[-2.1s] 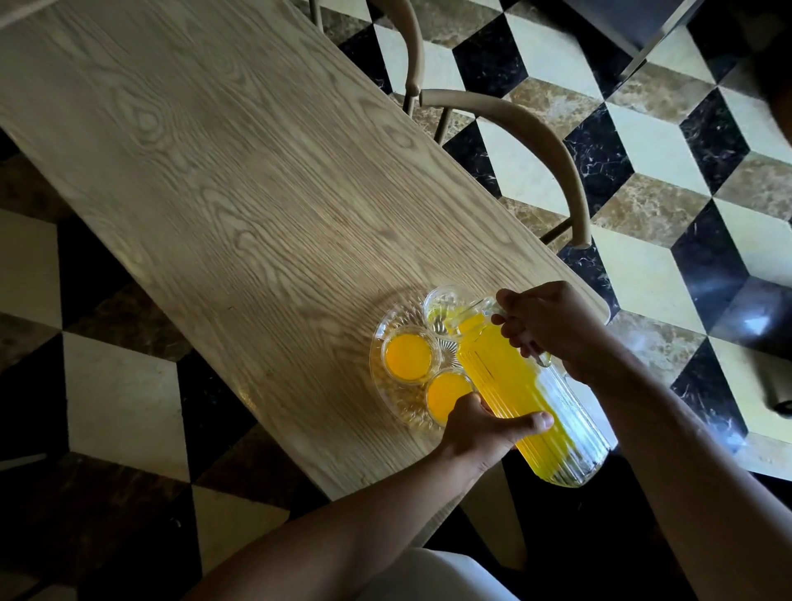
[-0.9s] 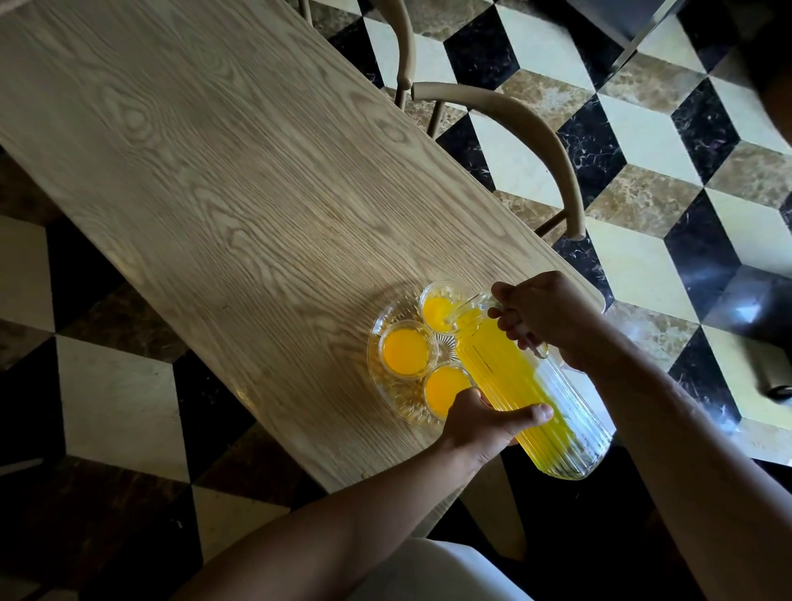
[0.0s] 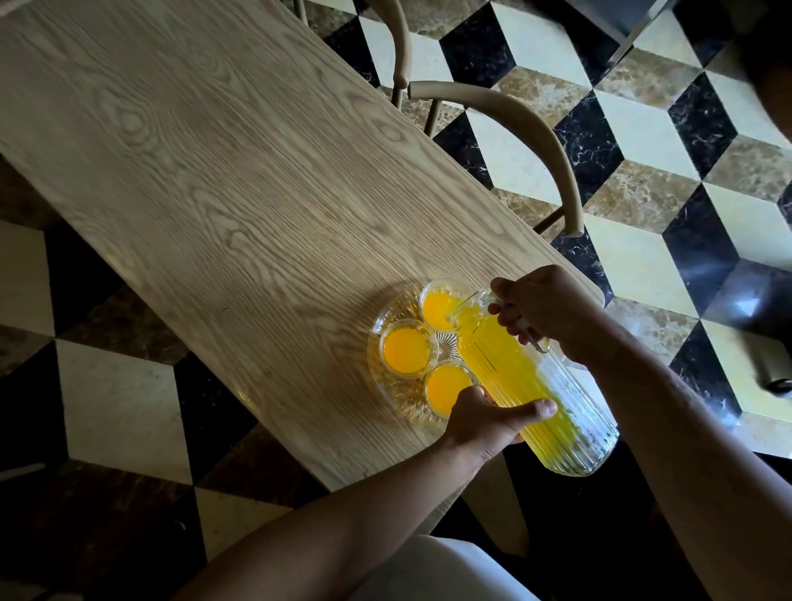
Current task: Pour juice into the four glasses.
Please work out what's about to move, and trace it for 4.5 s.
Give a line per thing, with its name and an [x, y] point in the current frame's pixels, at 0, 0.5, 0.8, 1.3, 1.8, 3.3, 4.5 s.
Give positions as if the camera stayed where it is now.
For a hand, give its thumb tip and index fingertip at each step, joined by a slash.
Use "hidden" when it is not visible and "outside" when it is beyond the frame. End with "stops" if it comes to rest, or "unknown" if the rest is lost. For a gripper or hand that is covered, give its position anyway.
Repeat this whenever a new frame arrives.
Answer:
ribbed glass pitcher: [530, 382] [533, 383] [532, 383] [539, 398] [569, 431] [572, 439] [574, 437]
left hand: [543, 402]/[498, 403] [554, 406]/[502, 410] [553, 405]/[495, 408] [571, 426]/[510, 416] [580, 458]/[516, 436] [584, 461]/[538, 454] [609, 456]/[558, 450]
right hand: [493, 283]/[490, 313] [491, 284]/[491, 315] [498, 285]/[499, 321] [545, 307]/[537, 334] [568, 332]/[557, 366] [539, 327]/[537, 362] [523, 321]/[530, 355]

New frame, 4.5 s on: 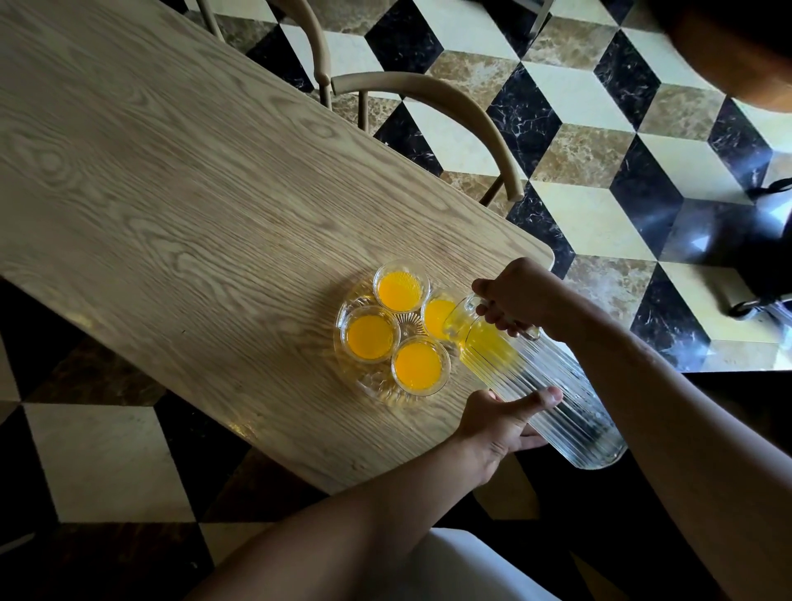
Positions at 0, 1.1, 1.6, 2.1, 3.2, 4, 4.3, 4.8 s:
ribbed glass pitcher: [535, 383] [536, 376] [528, 378] [531, 375] [516, 479] [237, 356] [228, 240] [256, 198]
left hand: [566, 392]/[527, 400] [570, 385]/[550, 389] [566, 391]/[549, 394] [560, 393]/[518, 404] [512, 528]/[458, 458] [276, 403]/[232, 362] [257, 308]/[225, 266] [254, 263]/[261, 213]
right hand: [471, 285]/[482, 315] [457, 278]/[472, 309] [454, 277]/[471, 310] [480, 273]/[483, 305] [592, 502]/[561, 513] [246, 375]/[242, 393] [234, 253]/[225, 269] [234, 215]/[229, 228]

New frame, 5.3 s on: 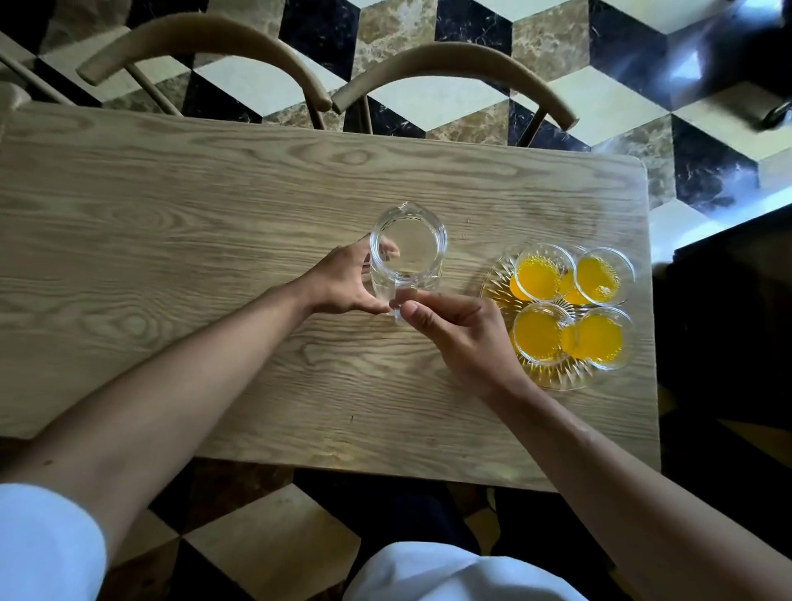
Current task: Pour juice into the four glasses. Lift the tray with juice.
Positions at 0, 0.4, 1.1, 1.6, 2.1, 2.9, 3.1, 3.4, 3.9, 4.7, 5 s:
ribbed glass pitcher: [407, 258] [404, 258] [391, 270] stops
left hand: [385, 311]/[391, 256] [382, 312]/[391, 258] [379, 341]/[350, 287] [456, 393]/[448, 372] [488, 342]/[488, 325] [464, 316]/[455, 305] [470, 307]/[458, 297] [473, 307]/[465, 300] [473, 306]/[483, 306] [468, 314]/[481, 311] [470, 314]/[483, 311]
right hand: [409, 308]/[401, 300] [402, 311]/[396, 304] [483, 316]/[474, 305] [701, 358]/[669, 337] [700, 343]/[690, 330] [633, 323]/[634, 318] [634, 319]/[635, 316] [624, 315]/[621, 323] [614, 317]/[619, 324] stops

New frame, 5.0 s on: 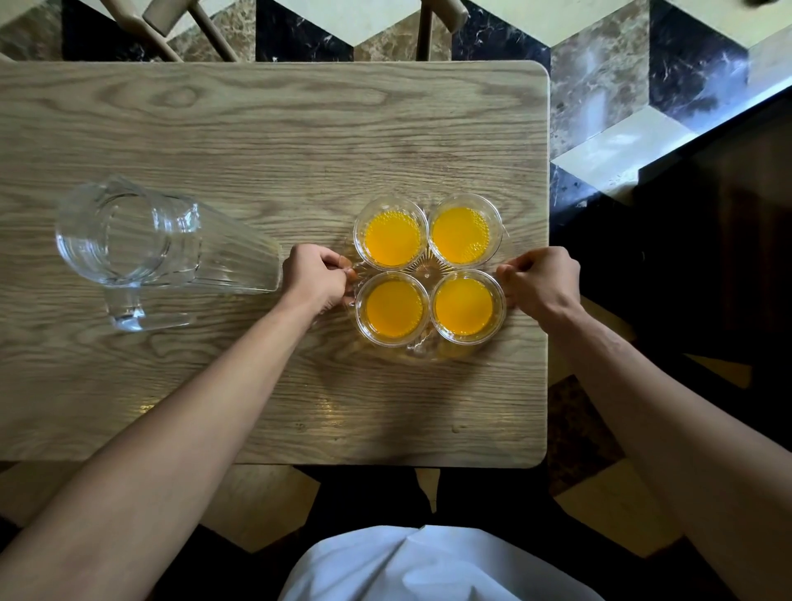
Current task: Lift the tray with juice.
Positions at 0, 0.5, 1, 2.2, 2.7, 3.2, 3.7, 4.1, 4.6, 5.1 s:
round glass tray with four glasses: [427, 275] [427, 283] [430, 318] [379, 471] [264, 582] outside outside outside outside outside
left hand: [340, 279]/[349, 275] [336, 283]/[346, 280] [331, 310]/[342, 310] [288, 490]/[293, 488] outside outside outside outside outside outside
right hand: [502, 268]/[502, 277] [505, 272]/[508, 281] [511, 303]/[516, 312] [459, 414]/[463, 422] [326, 484]/[325, 494] [132, 577]/[144, 569] outside outside outside outside

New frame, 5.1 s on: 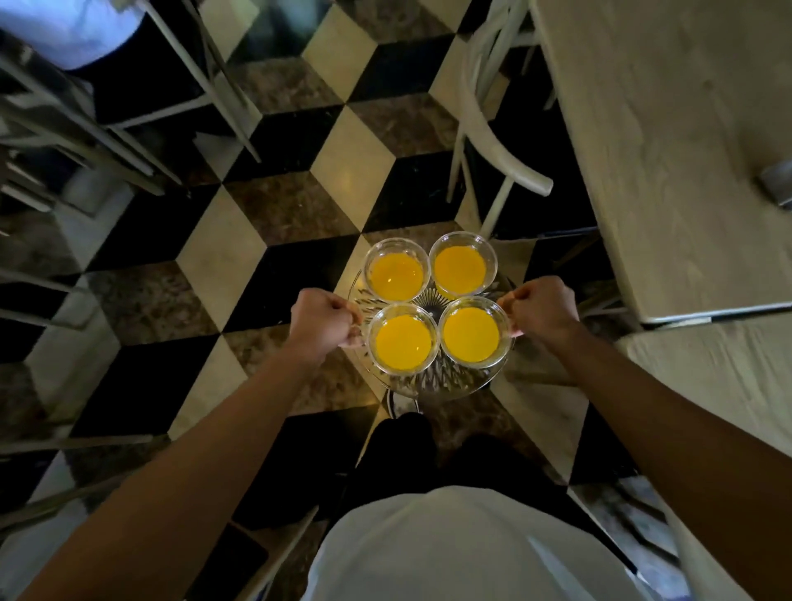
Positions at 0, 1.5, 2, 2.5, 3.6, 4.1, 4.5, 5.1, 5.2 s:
round glass tray with four glasses: [429, 317] [401, 25] outside outside outside outside outside outside outside
left hand: [335, 318]/[351, 319] [335, 27]/[341, 28] outside outside outside outside outside outside outside
right hand: [505, 302]/[498, 303] [458, 15]/[457, 16] outside outside outside outside outside outside outside

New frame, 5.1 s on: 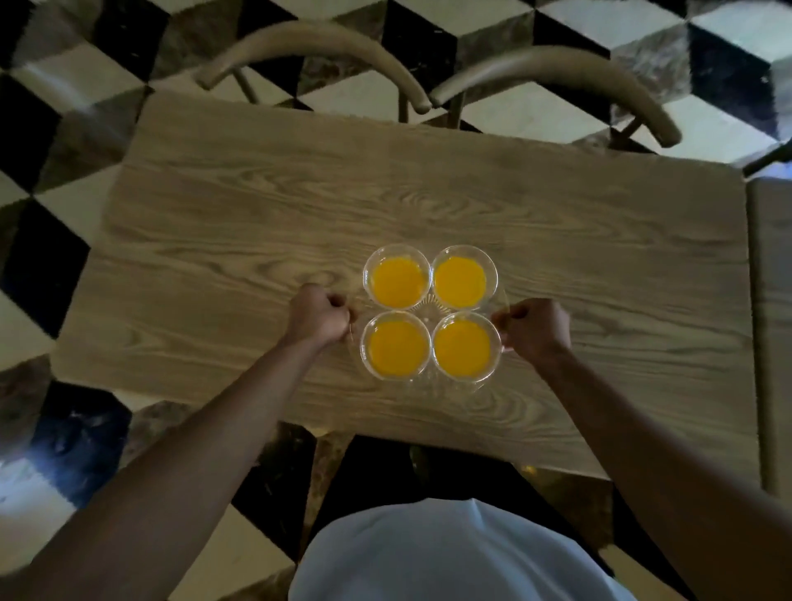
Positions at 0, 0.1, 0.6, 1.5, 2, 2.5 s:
round glass tray with four glasses: [428, 318] [430, 311] [442, 289] [443, 286] stops
left hand: [333, 321]/[352, 320] [334, 305]/[357, 304] [359, 271]/[377, 270] [364, 269]/[380, 269] [365, 264]/[383, 265] [375, 264]/[386, 260]
right hand: [495, 318]/[498, 323] [496, 315]/[497, 319] [506, 301]/[503, 304] [506, 300]/[501, 298] [506, 296]/[502, 291] [504, 290]/[501, 298]

